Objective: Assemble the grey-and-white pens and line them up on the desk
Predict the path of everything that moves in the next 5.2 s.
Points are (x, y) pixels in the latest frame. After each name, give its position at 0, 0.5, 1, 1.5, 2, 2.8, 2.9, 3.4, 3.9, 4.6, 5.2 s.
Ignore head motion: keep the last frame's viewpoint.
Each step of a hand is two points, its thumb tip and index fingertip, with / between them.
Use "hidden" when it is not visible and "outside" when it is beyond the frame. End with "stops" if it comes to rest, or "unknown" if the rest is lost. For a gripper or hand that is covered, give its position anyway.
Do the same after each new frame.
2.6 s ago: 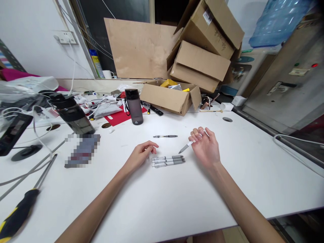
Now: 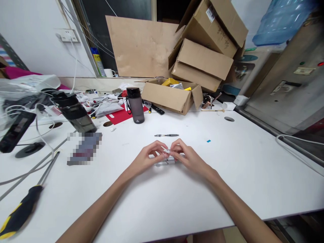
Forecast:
grey-and-white pen: (170, 152) (169, 144) (170, 138) (169, 150) (169, 154) stops
clear pen with dark grey grip: (167, 135) (167, 135) (167, 135) (167, 135) (167, 135) (167, 135) (167, 135) (167, 135) (164, 136) (163, 139) (163, 142)
left hand: (167, 153)/(167, 149) (158, 142)/(157, 145) (155, 140)/(153, 142) (156, 150)/(157, 152) (156, 153)/(157, 155) (151, 140)/(154, 141) (151, 138)/(154, 139) (159, 137)/(161, 135) (158, 137)/(159, 137) (157, 140)/(159, 142) (156, 143)/(157, 150)
right hand: (171, 152)/(172, 153) (185, 137)/(182, 139) (186, 138)/(184, 138) (181, 148)/(179, 150) (182, 151)/(180, 153) (102, 193)/(106, 185) (92, 204)/(99, 192) (90, 213)/(96, 202) (170, 135)/(169, 139) (170, 140)/(169, 145) (171, 140)/(171, 147)

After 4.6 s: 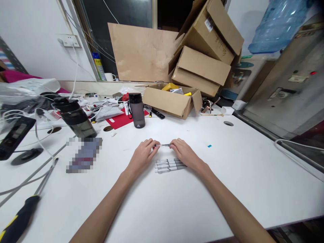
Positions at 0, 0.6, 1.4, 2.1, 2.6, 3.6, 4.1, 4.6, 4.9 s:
clear pen with dark grey grip: (165, 145) (165, 148) (162, 147) (165, 149) (167, 149) (167, 155) (167, 154) (165, 152) (166, 150)
left hand: (159, 147)/(160, 148) (158, 149)/(159, 156) (156, 147)/(157, 153) (159, 148)/(161, 153) (162, 149)/(163, 155) (161, 153)/(163, 158) (161, 153)/(163, 157) (160, 151)/(162, 155) (159, 150)/(161, 154)
right hand: (171, 146)/(171, 151) (172, 146)/(172, 153) (167, 148)/(165, 148) (171, 146)/(172, 153) (174, 149)/(175, 155) (174, 153)/(173, 154) (173, 153)/(171, 153) (171, 151)/(170, 151) (174, 150)/(172, 150)

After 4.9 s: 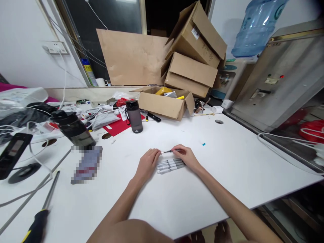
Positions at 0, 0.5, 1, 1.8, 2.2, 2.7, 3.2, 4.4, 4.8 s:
thin black ink refill: hidden hidden (166, 149) (168, 149) (168, 148) (169, 150) (170, 151) (175, 140) (175, 140)
dark grey pen grip section: hidden (175, 146) (177, 145) (180, 143) (182, 142) (181, 146) (177, 154) (183, 145) (183, 145)
right hand: (174, 152)/(172, 151) (174, 145)/(172, 145) (175, 146)/(174, 144) (180, 143)/(177, 143) (182, 141)/(180, 141) (182, 142)/(180, 146) (177, 146)/(177, 154) (183, 140)/(183, 142) (184, 141)/(182, 141)

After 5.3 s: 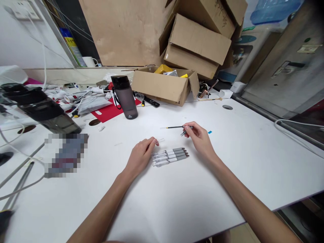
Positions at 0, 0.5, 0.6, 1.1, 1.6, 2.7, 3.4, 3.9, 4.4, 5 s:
clear pen with dark grey grip: (159, 141) (160, 141) (160, 141) (160, 140) (160, 140) (150, 138) (151, 139) stops
thin black ink refill: (174, 127) (175, 130) (176, 130) (180, 132) (181, 131) (173, 133) (172, 134) (166, 139) (165, 137) (167, 136)
dark grey pen grip section: (185, 133) (193, 141) (194, 141) (198, 143) (198, 140) (194, 133) (194, 133) (185, 139) (184, 135) (186, 131)
left hand: (155, 140)/(158, 148) (155, 140)/(158, 149) (155, 140)/(158, 149) (156, 141)/(158, 148) (156, 140)/(158, 148) (154, 138)/(158, 137) (155, 140)/(158, 137) (160, 143)/(163, 141) (157, 140)/(160, 139) (157, 140)/(160, 139)
right hand: (185, 126)/(184, 128) (187, 124)/(185, 135) (188, 123)/(186, 135) (192, 122)/(192, 137) (193, 121)/(192, 137) (184, 131)/(182, 133) (184, 131)/(182, 132) (176, 137)/(173, 139) (187, 131)/(182, 128) (184, 131)/(183, 128)

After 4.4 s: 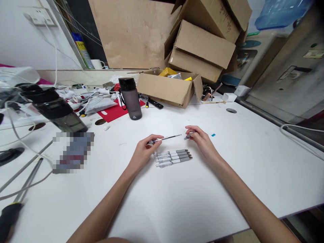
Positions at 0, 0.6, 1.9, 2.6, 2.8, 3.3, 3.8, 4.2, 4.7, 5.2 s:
clear pen with dark grey grip: (157, 140) (158, 140) (169, 144) (170, 143) (170, 144) (170, 144) (164, 142) (167, 155) (195, 131) (198, 134)
left hand: (162, 140)/(164, 140) (161, 141)/(164, 140) (168, 144)/(171, 144) (167, 144)/(170, 144) (168, 144)/(171, 145) (167, 144)/(170, 144) (166, 141)/(167, 143) (175, 147)/(174, 158) (159, 137)/(165, 146) (157, 141)/(161, 148)
right hand: (191, 133)/(186, 129) (188, 132)/(187, 129) (183, 138)/(178, 135) (181, 139)/(178, 134) (182, 139)/(177, 137) (181, 139)/(176, 140) (178, 142)/(173, 142) (175, 140)/(170, 141) (207, 119)/(205, 122) (213, 120)/(214, 126)

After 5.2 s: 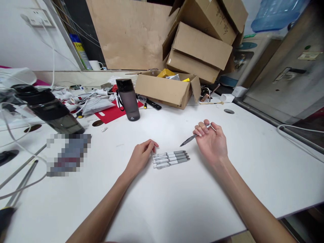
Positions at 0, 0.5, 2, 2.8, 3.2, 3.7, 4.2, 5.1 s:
clear pen with dark grey grip: (195, 136) (195, 135) (196, 135) (176, 143) (168, 137) (169, 136) (170, 150) (173, 150)
left hand: (155, 142)/(159, 150) (155, 143)/(159, 151) (155, 143)/(159, 151) (169, 148)/(170, 143) (158, 138)/(157, 139) (157, 137)/(156, 139) (157, 149)/(159, 151) (162, 144)/(160, 137)
right hand: (210, 121)/(211, 127) (210, 120)/(209, 127) (212, 124)/(213, 126) (174, 144)/(174, 146) (186, 133)/(182, 134) (187, 134)/(184, 133) (182, 147)/(180, 151) (180, 136)/(174, 139)

